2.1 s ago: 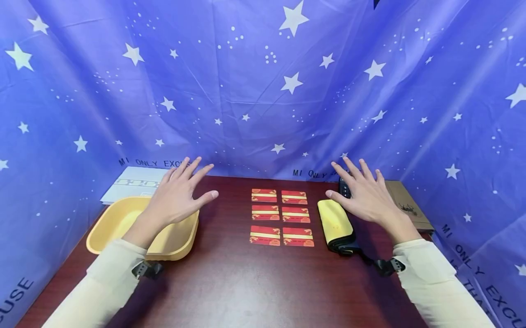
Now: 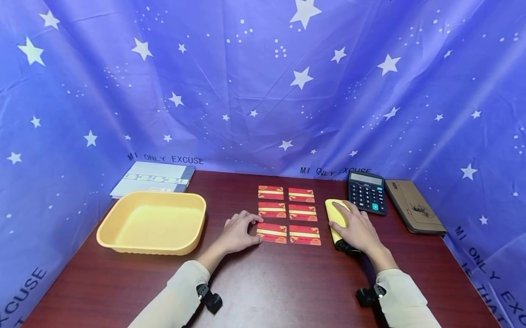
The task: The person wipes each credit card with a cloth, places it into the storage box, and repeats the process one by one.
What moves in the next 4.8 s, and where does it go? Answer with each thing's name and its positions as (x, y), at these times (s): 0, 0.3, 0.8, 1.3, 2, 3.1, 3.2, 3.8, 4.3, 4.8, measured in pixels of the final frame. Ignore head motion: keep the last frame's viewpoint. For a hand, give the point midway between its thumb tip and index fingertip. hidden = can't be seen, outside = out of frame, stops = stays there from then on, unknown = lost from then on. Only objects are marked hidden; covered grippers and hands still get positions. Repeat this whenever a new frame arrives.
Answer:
yellow and black cloth: (340, 224) (341, 225) (342, 224) (340, 218) (314, 211) (288, 218) (285, 218) (283, 220) (297, 213) (306, 211)
red credit card: (272, 233) (272, 233) (272, 232) (270, 213) (269, 198) (272, 202) (269, 201) (266, 203) (274, 201) (272, 198)
left hand: (266, 232) (266, 233) (266, 232) (263, 214) (260, 197) (267, 200) (268, 200) (269, 202) (266, 200) (261, 196)
right hand: (336, 214) (337, 213) (341, 213) (339, 205) (314, 200) (285, 210) (282, 211) (279, 212) (294, 204) (304, 199)

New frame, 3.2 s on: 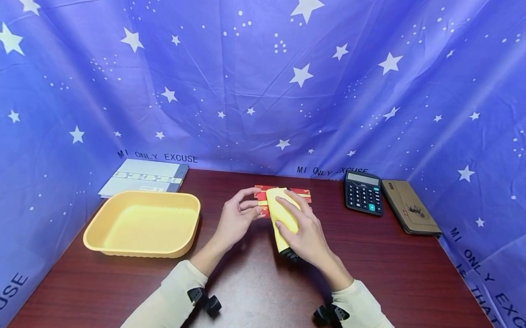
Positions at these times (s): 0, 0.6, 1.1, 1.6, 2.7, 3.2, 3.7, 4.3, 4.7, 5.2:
yellow and black cloth: (284, 220) (281, 223) (295, 216) (304, 213) (308, 213) (308, 214) (305, 214) (301, 217) (298, 219) (292, 222)
left hand: (265, 201) (266, 203) (263, 201) (258, 197) (259, 201) (257, 198) (253, 193) (257, 197) (260, 198) (266, 201)
right hand: (280, 212) (276, 214) (292, 206) (302, 201) (304, 201) (304, 202) (303, 202) (299, 205) (295, 208) (288, 212)

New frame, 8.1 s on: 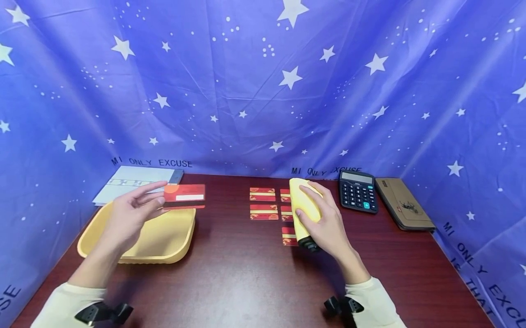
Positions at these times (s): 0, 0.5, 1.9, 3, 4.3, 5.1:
yellow and black cloth: (305, 212) (306, 212) (316, 208) (346, 198) (349, 198) (345, 200)
red credit card: (184, 196) (161, 213) (162, 228) stops
red credit card: (290, 236) (290, 236) (290, 236) (290, 236) (303, 237) (291, 233)
left hand: (170, 192) (147, 207) (166, 210) (282, 233) (291, 238) (278, 229)
right hand: (302, 200) (303, 200) (314, 195) (347, 185) (350, 185) (345, 186)

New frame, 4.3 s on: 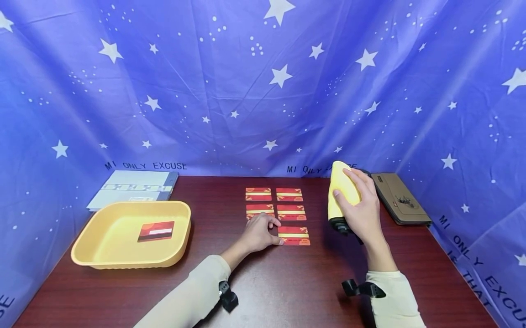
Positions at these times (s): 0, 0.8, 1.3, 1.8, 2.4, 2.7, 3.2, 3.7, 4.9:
yellow and black cloth: (343, 195) (339, 197) (330, 199) (307, 207) (289, 217) (287, 218) (279, 224) (276, 226) (301, 211)
red credit card: (293, 235) (281, 232) (256, 200) (254, 200) (258, 202) (259, 202) (258, 205) (256, 206) (262, 195)
left hand: (287, 237) (273, 228) (247, 201) (245, 199) (250, 200) (251, 200) (260, 205) (261, 205) (251, 199)
right hand: (343, 182) (339, 183) (328, 185) (305, 195) (286, 206) (285, 207) (275, 214) (272, 216) (297, 199)

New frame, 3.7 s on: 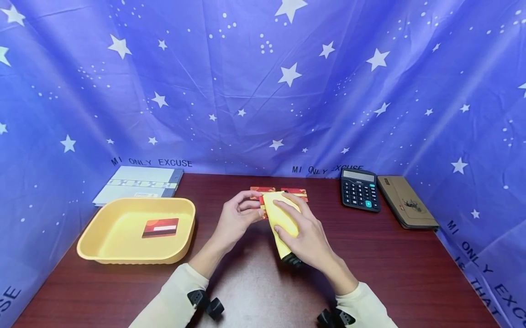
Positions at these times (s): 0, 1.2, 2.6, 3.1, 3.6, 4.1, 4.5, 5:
yellow and black cloth: (282, 227) (307, 212) (309, 212) (308, 212) (306, 213) (298, 216) (288, 222) (281, 228)
red credit card: (263, 207) (270, 196) (263, 193) (266, 190) (265, 195) (268, 198) (267, 203) (263, 203)
left hand: (266, 205) (257, 198) (252, 193) (254, 195) (254, 194) (258, 196) (265, 201) (268, 203)
right hand: (278, 216) (303, 200) (305, 199) (305, 199) (302, 201) (295, 205) (285, 212) (278, 217)

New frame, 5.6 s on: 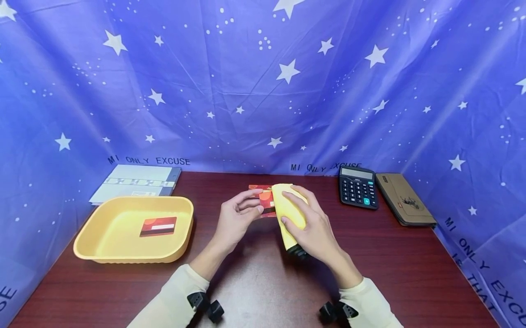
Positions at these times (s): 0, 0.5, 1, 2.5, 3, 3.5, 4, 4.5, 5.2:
yellow and black cloth: (288, 219) (299, 213) (304, 211) (307, 211) (309, 209) (316, 208) (318, 206) stops
red credit card: (268, 202) (272, 201) (252, 190) (170, 220) (175, 229) stops
left hand: (266, 201) (264, 199) (238, 186) (155, 214) (159, 214) (202, 209) (249, 212) (259, 209) (260, 211)
right hand: (286, 208) (296, 201) (300, 200) (304, 199) (306, 198) (312, 196) (315, 194) stops

